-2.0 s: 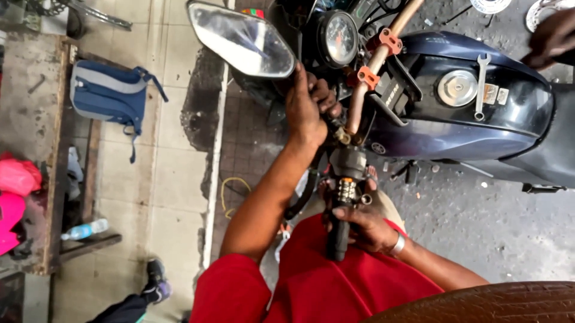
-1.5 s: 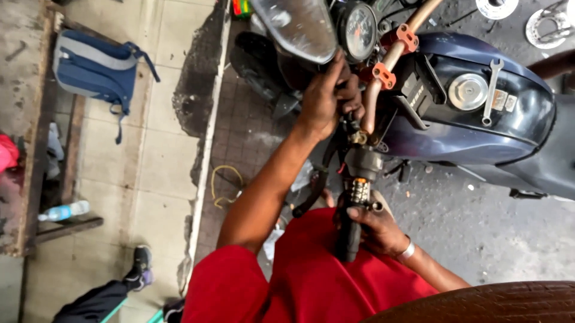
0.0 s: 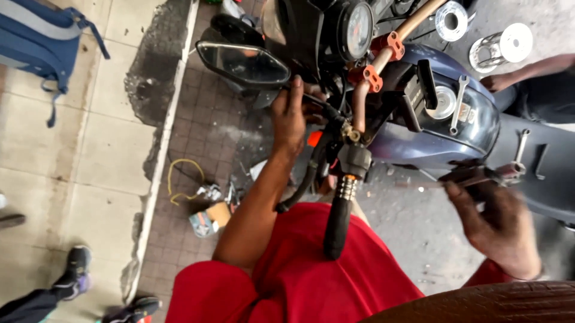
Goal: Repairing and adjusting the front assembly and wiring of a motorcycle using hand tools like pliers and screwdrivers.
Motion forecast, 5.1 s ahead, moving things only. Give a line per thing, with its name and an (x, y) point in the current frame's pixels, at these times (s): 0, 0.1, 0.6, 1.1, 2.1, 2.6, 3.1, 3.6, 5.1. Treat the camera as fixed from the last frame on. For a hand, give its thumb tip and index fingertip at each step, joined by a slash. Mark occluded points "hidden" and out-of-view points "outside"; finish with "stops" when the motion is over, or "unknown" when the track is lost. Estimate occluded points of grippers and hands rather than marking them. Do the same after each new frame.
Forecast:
black rear-view mirror: (244, 65) (251, 61) (254, 53) stops
Y-shaped socket wrench: (481, 178) (464, 161) (339, 108) (276, 108) (402, 119) (346, 108) (388, 112) (377, 106) (408, 122)
left hand: (297, 78)/(312, 91) (302, 78)/(316, 98) (271, 121)/(277, 125) (359, 121)/(369, 84) (385, 135)/(364, 95) (442, 133)/(444, 91) (412, 113)/(412, 96) (382, 98)/(375, 133) (396, 126)/(411, 101)
right hand: (447, 188)/(447, 187) (448, 173)/(458, 163) (365, 113)/(385, 123) (363, 118)/(378, 114) (414, 125)/(410, 88) (332, 103)/(343, 93) (355, 84)/(358, 91) unknown

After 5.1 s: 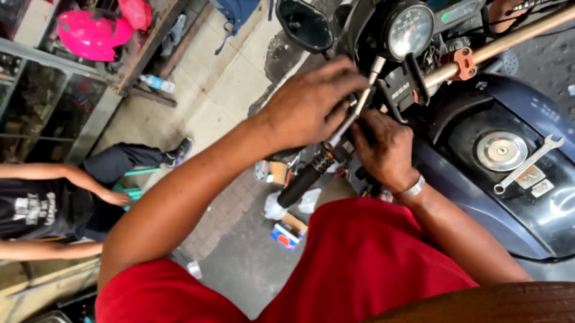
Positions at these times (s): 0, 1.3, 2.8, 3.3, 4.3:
Y-shaped socket wrench: (358, 106) (353, 99) (345, 105) (349, 114) (352, 104)
left hand: (347, 104)/(366, 88) (342, 101)/(355, 74) (340, 95)/(350, 83) (345, 106)/(356, 88) (341, 106)/(354, 75)

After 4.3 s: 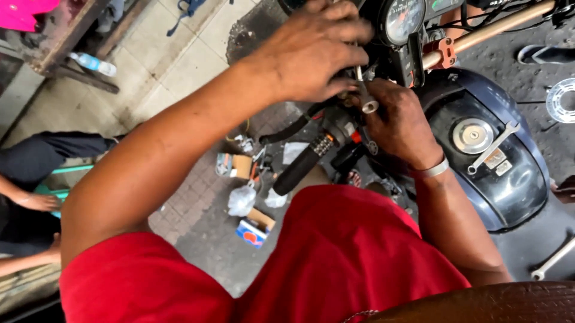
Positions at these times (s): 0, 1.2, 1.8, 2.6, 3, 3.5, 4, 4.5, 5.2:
Y-shaped socket wrench: (361, 83) (349, 19) (354, 43) (367, 45) (366, 68) (362, 71) (363, 68) (363, 65) (374, 75)
copper-coloured motorcycle handlebar: (431, 59) (440, 51) (426, 51) (432, 56) stops
left hand: (349, 85)/(367, 51) (366, 105)/(387, 93) (352, 116)/(359, 120) (367, 71)/(400, 72) (363, 107)/(339, 91) (331, 60)/(334, 33) (402, 79)/(380, 48) (331, 62)/(370, 24) (393, 84)/(419, 43)
right hand: (354, 97)/(359, 103) (358, 107)/(361, 100) (352, 99)/(356, 90) (340, 81)/(347, 72) (356, 100)/(358, 88) (341, 77)/(350, 77) (337, 84)/(348, 82) (349, 74)/(351, 77) (355, 79)/(356, 75)

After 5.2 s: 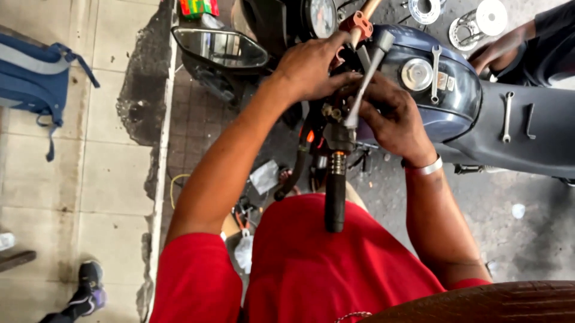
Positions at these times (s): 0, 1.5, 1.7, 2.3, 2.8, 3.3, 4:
Y-shaped socket wrench: (364, 85) (356, 107) (344, 97) (402, 160) (403, 163) (444, 163) (444, 161)
black phone holder: (361, 61) (358, 55) (372, 47) outside outside hidden hidden
left hand: (360, 79)/(355, 35) (355, 79)/(348, 42) (359, 77)/(351, 37) (374, 24)/outside outside (365, 4)/outside outside
right hand: (350, 99)/(344, 94) (344, 114)/(346, 111) (344, 100)/(342, 90) (391, 164)/(393, 174) (400, 172)/(401, 179) (441, 171)/(439, 177) (441, 170)/(439, 175)

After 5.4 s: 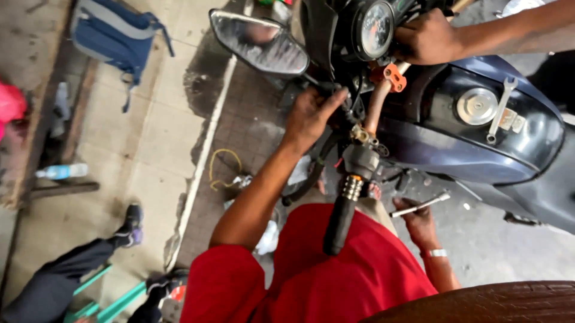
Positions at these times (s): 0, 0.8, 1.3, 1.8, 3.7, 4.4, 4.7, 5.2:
black rear-view mirror: (259, 42) (276, 55) (276, 55) (276, 55) (276, 55) (276, 55) (288, 51) (297, 50)
Y-shaped socket wrench: (420, 206) (406, 173) outside hidden (509, 299) hidden hidden hidden
yellow-handled pliers: (346, 188) (346, 188) (346, 188) (346, 188) outside (439, 117) (431, 103) (421, 90)
left hand: (345, 94)/(340, 99) (413, 200)/(408, 187) (340, 195)/(316, 178) (247, 265)/(244, 267) (321, 259)/(318, 254) (324, 129)/(318, 119) (346, 85)/(334, 96) (341, 80)/(336, 85)
right hand: (395, 203)/(395, 208) (398, 205)/(389, 189) outside unknown

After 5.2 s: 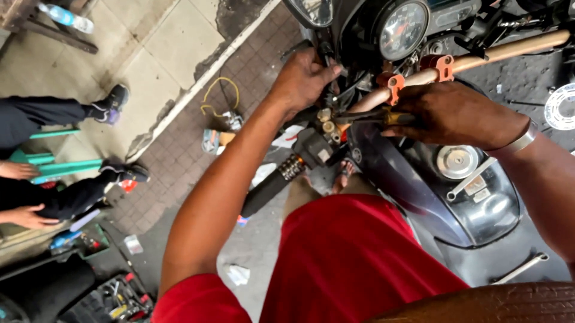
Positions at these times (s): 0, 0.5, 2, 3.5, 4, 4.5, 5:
black rear-view mirror: (312, 11) (314, 13) (339, 5) (236, 36) (285, 1) (233, 16) hidden
yellow-handled pliers: (379, 117) (380, 119) (390, 131) (412, 161) (391, 132) (382, 169) (393, 104)
left hand: (340, 67)/(334, 71) (342, 67)/(335, 70) (356, 69)/(349, 64) (309, 69)/(305, 74) (331, 49)/(325, 52) (309, 56)/(306, 62) (345, 34)/(344, 48)
right hand: (389, 137)/(387, 117) (395, 132)/(389, 111) (395, 144)/(385, 123) (409, 174)/(407, 153) (401, 149)/(414, 132) (373, 176)/(379, 178) (411, 120)/(418, 93)

